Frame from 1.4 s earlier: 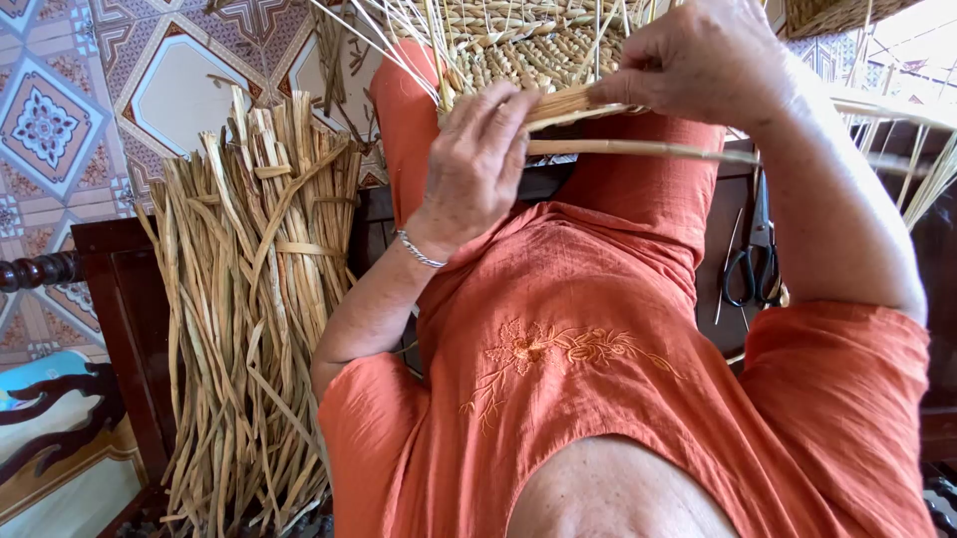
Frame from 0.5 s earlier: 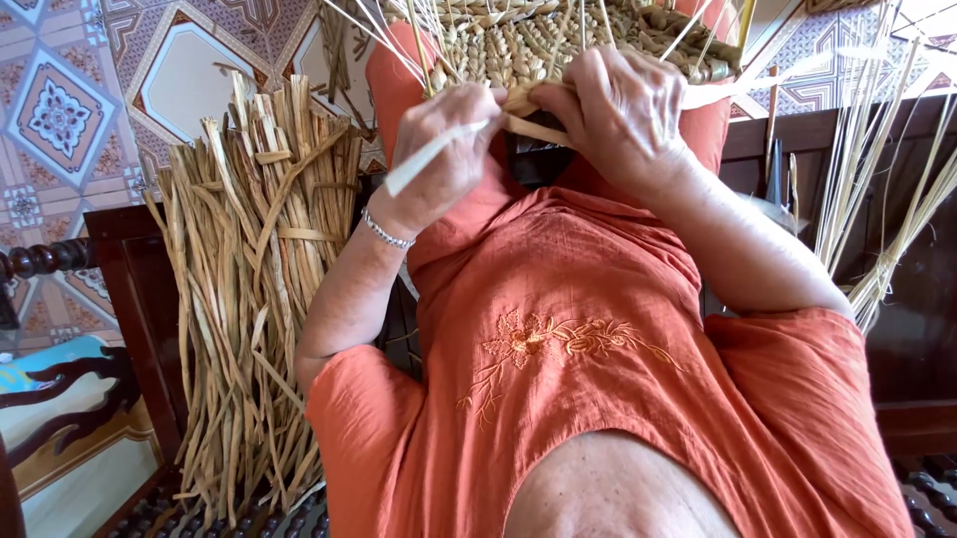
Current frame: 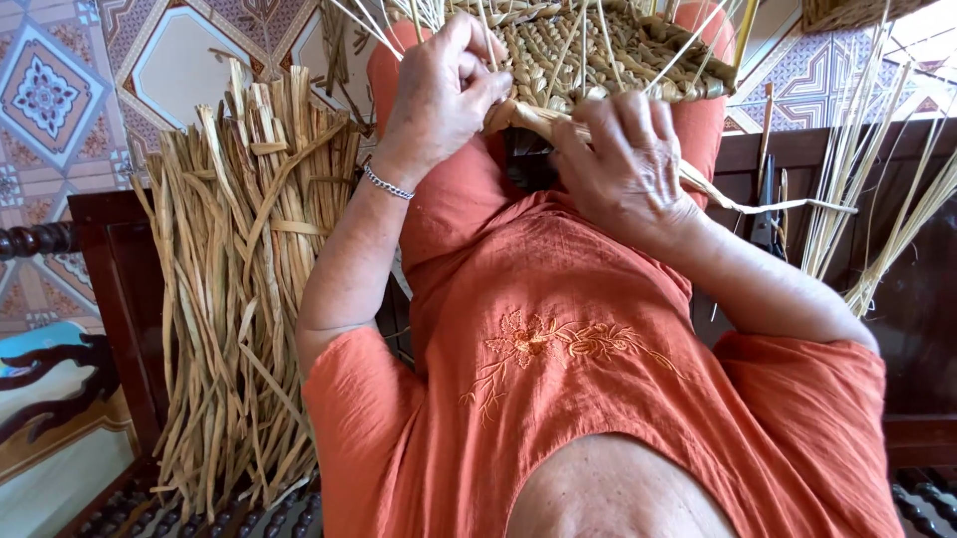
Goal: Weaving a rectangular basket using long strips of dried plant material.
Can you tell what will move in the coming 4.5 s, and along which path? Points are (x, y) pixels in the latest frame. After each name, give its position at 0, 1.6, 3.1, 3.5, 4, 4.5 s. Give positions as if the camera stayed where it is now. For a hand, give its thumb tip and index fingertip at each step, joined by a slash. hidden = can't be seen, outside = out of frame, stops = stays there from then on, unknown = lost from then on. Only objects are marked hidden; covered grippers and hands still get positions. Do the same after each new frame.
rectangular woven basket: (576, 45) (586, 31) (553, 40) (532, 61) (521, 65) (515, 54)
left hand: (504, 67)/(494, 57) (534, 72)/(541, 62) (542, 116)/(534, 97) (540, 105)/(533, 89) (576, 58)/outside (288, 149)/(290, 149)
right hand: (558, 138)/(564, 128) (724, 48)/(754, 23) (591, 94)/(608, 69) (589, 117)/(610, 118) (574, 151)/(572, 125) (575, 148)/(567, 124)

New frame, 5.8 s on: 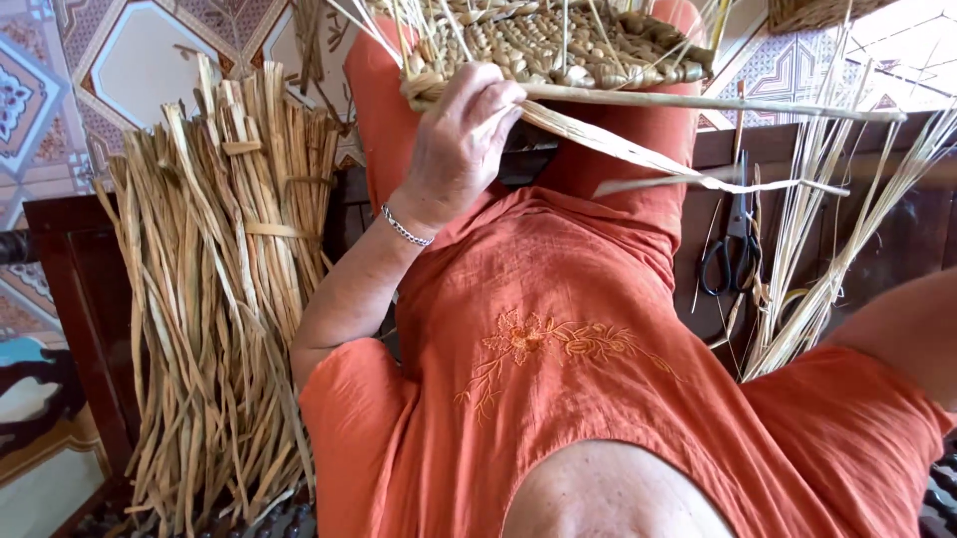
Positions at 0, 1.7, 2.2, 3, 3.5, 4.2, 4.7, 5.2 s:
rectangular woven basket: (553, 42) (548, 31) (538, 31) (532, 28) stops
long dried plant strip: (688, 102) (604, 85) outside outside (544, 77) outside (621, 3) outside
left hand: (526, 110)/(521, 93) (553, 72)/(552, 12) (537, 39)/(536, 25) (556, 73)/(572, 30) outside (537, 106)/(545, 55) (549, 113)/outside (527, 106)/outside
right hand: (828, 177)/(833, 165) outside (582, 30)/(578, 15) (585, 17)/(578, 19) (577, 32)/(564, 28) (589, 25)/outside outside (643, 18)/(621, 45)

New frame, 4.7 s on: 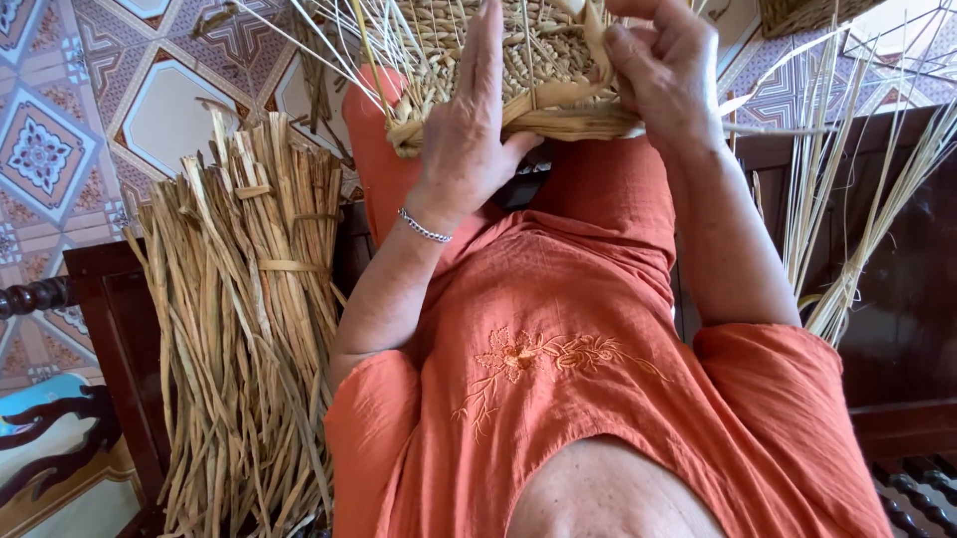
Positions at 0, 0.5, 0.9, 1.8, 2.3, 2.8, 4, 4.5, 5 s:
long dried plant strip: (591, 30) (574, 17) (560, 40) (558, 32) (546, 58) (559, 67) (579, 43) (683, 161) (673, 105)
left hand: (533, 137)/(487, 10) (514, 130)/(510, 19) (533, 151)/(503, 33) (483, 41)/(479, 37) (454, 68)/(443, 58) (479, 60)/(467, 42) (495, 55)/(487, 36) (504, 52)/(486, 42) (494, 141)/(495, 101)
right hand: (614, 25)/(610, 13) (610, 44)/(592, 69) (613, 89)/(599, 99) (665, 83)/(660, 82) (645, 87)/(636, 106) (697, 105)/(687, 112) (666, 51)/(680, 74) (849, 46)/(824, 65) (781, 106)/(803, 118)

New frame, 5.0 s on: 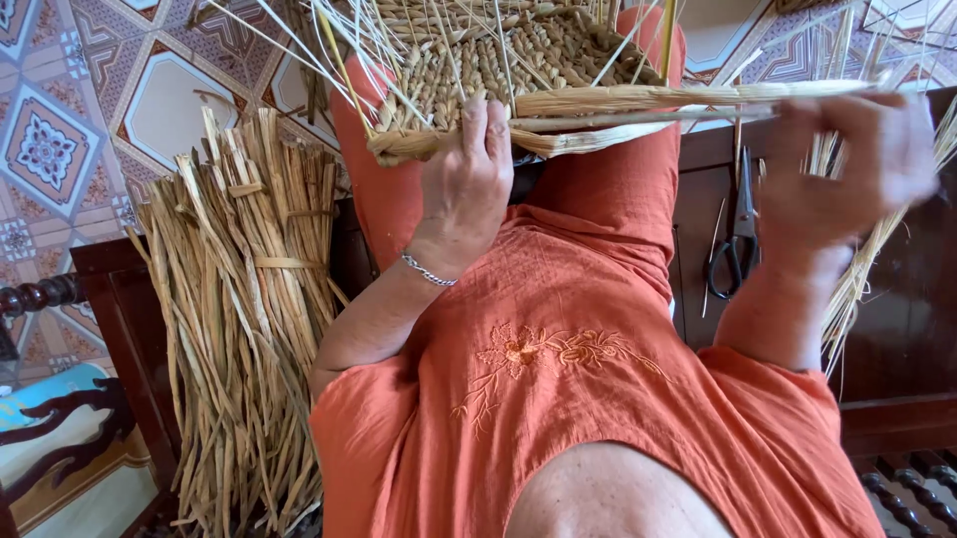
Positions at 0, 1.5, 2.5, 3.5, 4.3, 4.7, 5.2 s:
left hand: (493, 138)/(492, 98) (578, 93)/(563, 101) (555, 130)/(562, 95) (550, 85)/(597, 11) (552, 117)/(580, 84) (610, 136)/(580, 111) (568, 128)/(567, 120)
right hand: (785, 97)/(807, 109) (574, 189)/(589, 162) (628, 92)/(639, 85) (572, 186)/(594, 156) (641, 119)/(678, 106) (638, 77)/(669, 81) (605, 91)/(642, 74)

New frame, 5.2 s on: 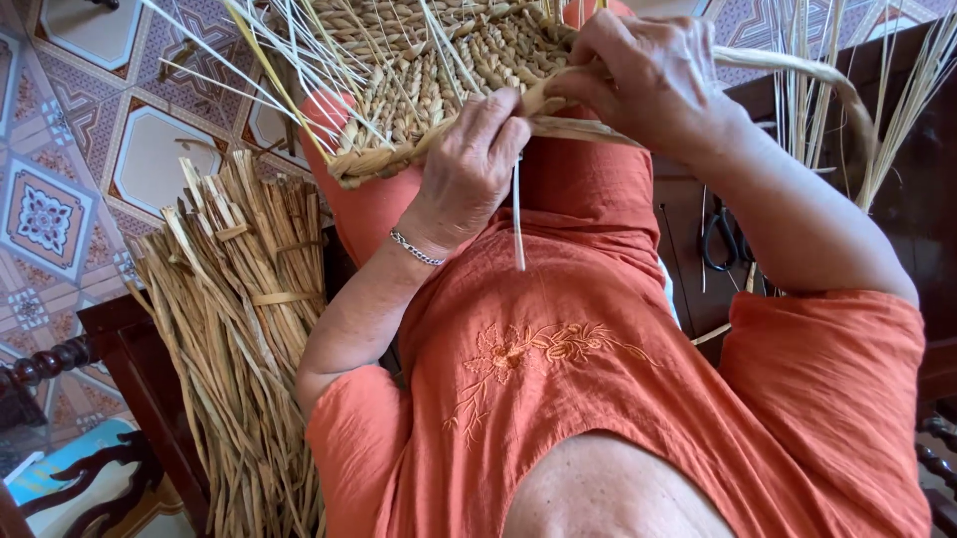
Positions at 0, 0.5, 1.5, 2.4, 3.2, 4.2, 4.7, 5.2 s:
rectangular woven basket: (434, 72) (443, 83) (448, 58) (433, 56) (427, 54) (420, 53) (432, 61) (417, 60)
left hand: (523, 129)/(520, 121) (535, 79)/(530, 55) (542, 118)/(568, 75) (545, 111)/(537, 101) (566, 76)/(538, 57) (569, 69)/(535, 3) (581, 103)/(587, 35) (588, 73)/(566, 36)
right hand: (554, 88)/(588, 66) (575, 119)/(598, 119) (611, 106)/(633, 95) (570, 87)/(607, 64) (746, 85)/(780, 79) (604, 158)/(625, 128) (677, 65)/(699, 46) (601, 6)/outside

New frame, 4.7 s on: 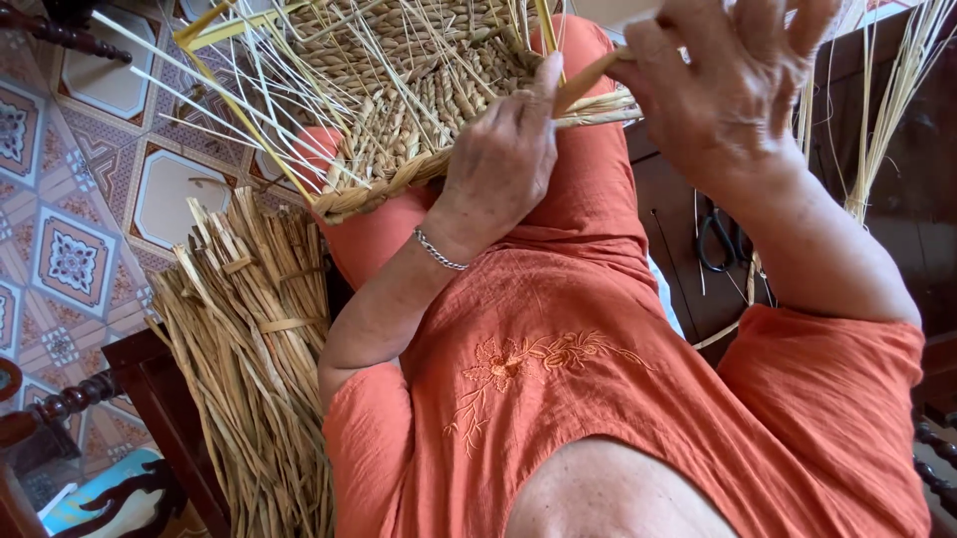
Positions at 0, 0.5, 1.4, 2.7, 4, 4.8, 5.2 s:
rectangular woven basket: (404, 90) (391, 89) (400, 87) (390, 81) (393, 61) (376, 80) (380, 85)
left hand: (554, 117)/(552, 53) (558, 87)/(534, 54) (545, 124)/(550, 89) (469, 105)/(511, 111) (536, 164)/(564, 136) (513, 112)/(474, 53) (456, 173)/(433, 129)
right hand: (640, 75)/(659, 56) (562, 24)/(540, 4) (694, 9)/(665, 33) (545, 166)/(531, 171) (558, 33)/(559, 16) (535, 55)/(528, 40) (524, 63)/(552, 30)

